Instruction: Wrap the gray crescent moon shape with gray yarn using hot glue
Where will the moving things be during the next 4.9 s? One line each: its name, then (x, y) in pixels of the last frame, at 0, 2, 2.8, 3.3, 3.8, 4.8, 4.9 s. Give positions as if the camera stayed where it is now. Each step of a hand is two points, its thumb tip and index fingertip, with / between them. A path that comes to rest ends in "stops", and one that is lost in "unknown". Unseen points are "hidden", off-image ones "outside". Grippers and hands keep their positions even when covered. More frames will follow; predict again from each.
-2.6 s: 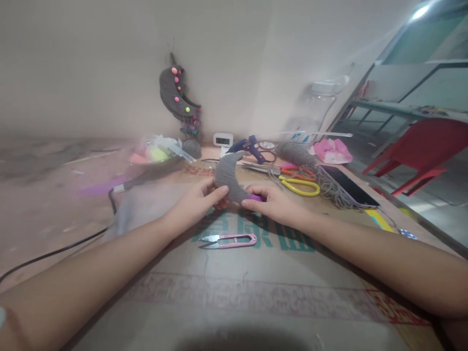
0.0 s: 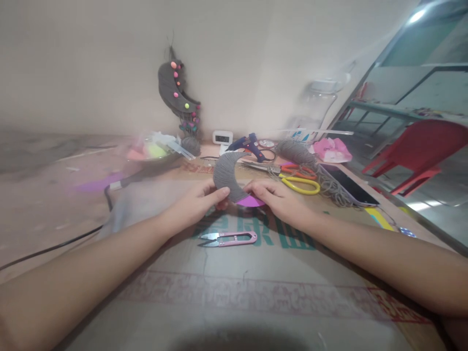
gray yarn-wrapped crescent with purple tip: (224, 177) (214, 172) (215, 173) (210, 170) stops
dark blue hot glue gun: (246, 142) (257, 133) (244, 131) (283, 147) (274, 192) (269, 193) (270, 193)
gray yarn strand: (245, 191) (257, 206) stops
left hand: (231, 189)/(227, 200) (223, 178)/(221, 192) (224, 182)/(221, 195) (220, 176)/(218, 191) stops
right hand: (250, 185)/(247, 199) (252, 144)/(255, 151) (240, 143)/(241, 147) (268, 159)/(269, 163) (262, 200)/(268, 202) (258, 203)/(270, 204) (258, 203)/(270, 203)

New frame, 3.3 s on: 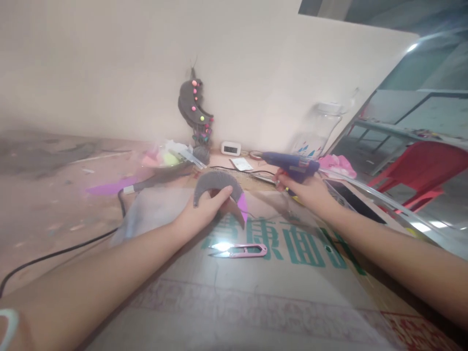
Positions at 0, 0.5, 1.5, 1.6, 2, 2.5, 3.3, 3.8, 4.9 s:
dark blue hot glue gun: (294, 164) (285, 207) (280, 208) (280, 208) (282, 205) (283, 204) (284, 200) (288, 188) (256, 155)
right hand: (278, 174)/(278, 177) (272, 213)/(277, 216) (268, 216)/(279, 218) (268, 216)/(279, 217) (270, 212)/(277, 214) (269, 210)/(274, 209) (271, 206)/(278, 209) (277, 195)/(282, 207) (254, 165)/(258, 163)

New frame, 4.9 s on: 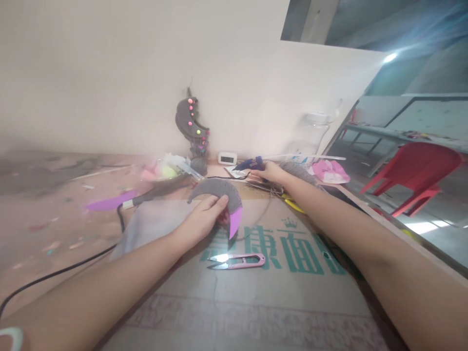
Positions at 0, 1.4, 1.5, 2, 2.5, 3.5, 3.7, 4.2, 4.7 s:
gray yarn-wrapped crescent with purple tip: (222, 188) (223, 191) (222, 191) (222, 189) (222, 189) (227, 195) (227, 194) (232, 198) (234, 192)
gray yarn strand: (264, 210) (241, 222) (247, 213) (245, 209) (245, 217) (248, 216) stops
left hand: (229, 196)/(225, 216) (233, 202)/(224, 219) (234, 201)/(225, 221) (233, 200)/(226, 219) (233, 201)/(225, 221) (239, 210)/(227, 229) (239, 208)/(228, 228) (242, 214)/(229, 232) (245, 230)/(245, 216)
right hand: (250, 173)/(254, 171) (254, 224)/(240, 225) (258, 208)/(249, 205) (248, 217)/(243, 188) (248, 216)/(249, 220) (250, 215)/(250, 220) (249, 215)/(250, 220) (246, 218)/(252, 226) (247, 213)/(253, 224)

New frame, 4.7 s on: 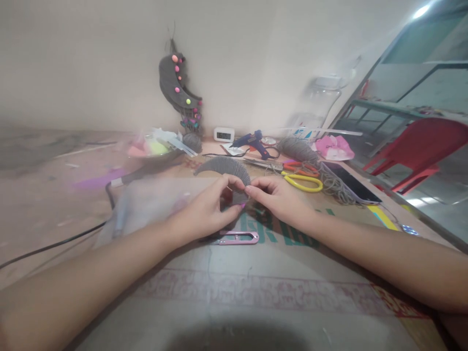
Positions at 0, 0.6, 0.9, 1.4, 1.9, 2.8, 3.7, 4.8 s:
gray yarn-wrapped crescent with purple tip: (230, 167) (226, 163) (227, 163) (226, 164) (235, 163) (234, 165) (225, 166) (220, 163)
left hand: (241, 207)/(242, 192) (237, 199)/(236, 185) (236, 201)/(237, 188) (240, 201)/(235, 190) (226, 180)/(228, 174) (228, 181)/(225, 195) (235, 180)/(226, 195) (230, 174)/(222, 191)
right hand: (244, 189)/(250, 200) (243, 196)/(242, 202) (242, 196)/(243, 202) (241, 200)/(244, 202) (246, 187)/(250, 191) (247, 189)/(252, 192) (242, 199)/(239, 198) (249, 188)/(243, 171)

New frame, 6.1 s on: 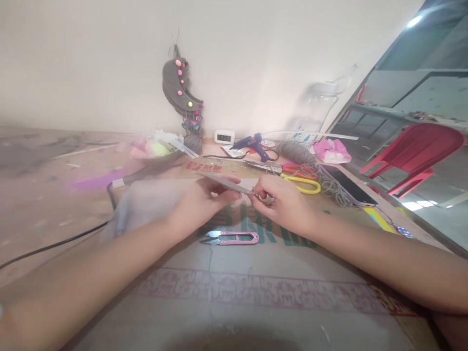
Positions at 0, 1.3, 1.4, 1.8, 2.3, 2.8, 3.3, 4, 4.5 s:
gray yarn-wrapped crescent with purple tip: (228, 183) (213, 165) (213, 164) (214, 165) (215, 166) stops
dark blue hot glue gun: (250, 142) (250, 142) (250, 142) (250, 140) (285, 140) (277, 192) (271, 194) stops
gray yarn strand: (255, 194) (267, 186) stops
left hand: (242, 192)/(237, 185) (226, 173)/(221, 183) (227, 173)/(220, 184) (227, 173)/(221, 183) (227, 174)/(221, 185) (227, 175)/(227, 180) (227, 174)/(222, 184) stops
right hand: (253, 196)/(258, 201) (268, 162)/(265, 153) (265, 157)/(264, 145) (252, 152)/(253, 148) (272, 156)/(267, 159) (266, 204)/(269, 203) (264, 202)/(272, 203) stops

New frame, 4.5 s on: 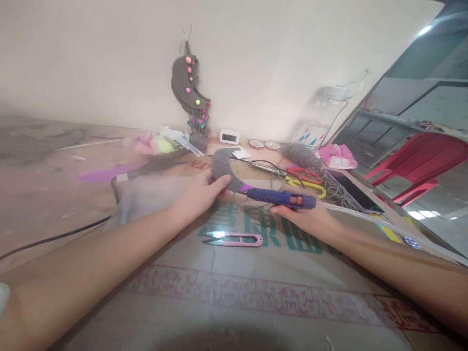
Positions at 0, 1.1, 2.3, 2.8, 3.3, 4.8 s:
gray yarn-wrapped crescent with purple tip: (221, 168) (222, 167) (223, 166) (224, 167) (218, 163) (229, 174)
dark blue hot glue gun: (281, 197) (286, 195) (289, 133) (259, 143) stops
gray yarn strand: (273, 192) (273, 192) (273, 192) (273, 192) (272, 188) (254, 184)
left hand: (232, 175)/(229, 184) (232, 176)/(226, 186) (235, 174)/(228, 184) (235, 175)/(227, 186) (234, 173)/(228, 180) (239, 185)/(232, 191)
right hand: (267, 206)/(279, 207) (272, 201)/(286, 204) (280, 140)/(279, 147) (255, 152)/(259, 150) (265, 175)/(265, 182) (259, 181)/(254, 184)

